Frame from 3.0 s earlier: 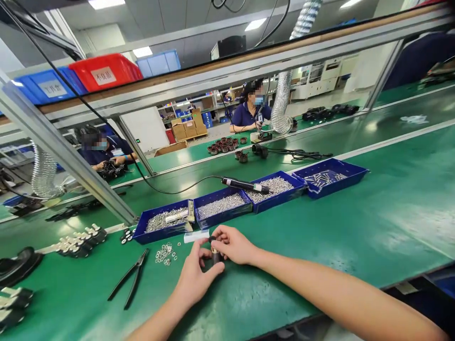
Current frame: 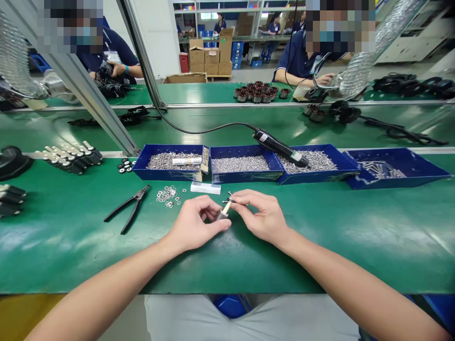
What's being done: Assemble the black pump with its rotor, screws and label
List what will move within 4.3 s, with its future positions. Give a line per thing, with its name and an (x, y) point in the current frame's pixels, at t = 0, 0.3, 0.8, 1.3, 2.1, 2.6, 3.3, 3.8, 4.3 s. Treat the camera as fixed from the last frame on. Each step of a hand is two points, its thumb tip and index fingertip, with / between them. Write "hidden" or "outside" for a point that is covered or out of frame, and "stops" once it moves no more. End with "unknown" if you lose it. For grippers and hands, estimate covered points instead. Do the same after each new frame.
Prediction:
small dark washer ring: (231, 198) (229, 198) (230, 199) (230, 213) (228, 206) (224, 203) (224, 202) (223, 204) hidden
left hand: (230, 224)/(222, 218) (228, 220)/(221, 217) (232, 219)/(223, 213) (234, 229)/(226, 220) (233, 219)/(212, 217) (231, 216)/(207, 215) (231, 214)/(212, 215) (231, 217)/(211, 214) (230, 212)/(213, 212)
right hand: (233, 205)/(231, 207) (232, 204)/(230, 206) (230, 198)/(227, 198) (233, 218)/(228, 211) (233, 210)/(227, 204) (230, 204)/(224, 199) (229, 205)/(223, 200) (229, 207)/(222, 201) (218, 233)/(221, 200)

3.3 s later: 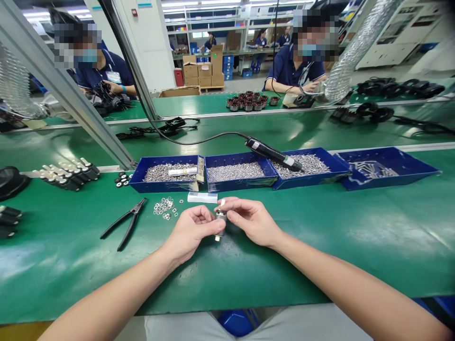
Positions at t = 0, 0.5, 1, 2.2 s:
left hand: (227, 224)/(209, 226) (227, 227)/(208, 225) (226, 222)/(210, 223) (226, 235)/(224, 213)
right hand: (225, 215)/(219, 210) (226, 217)/(218, 211) (215, 244)/(217, 210) (223, 249)/(225, 214)

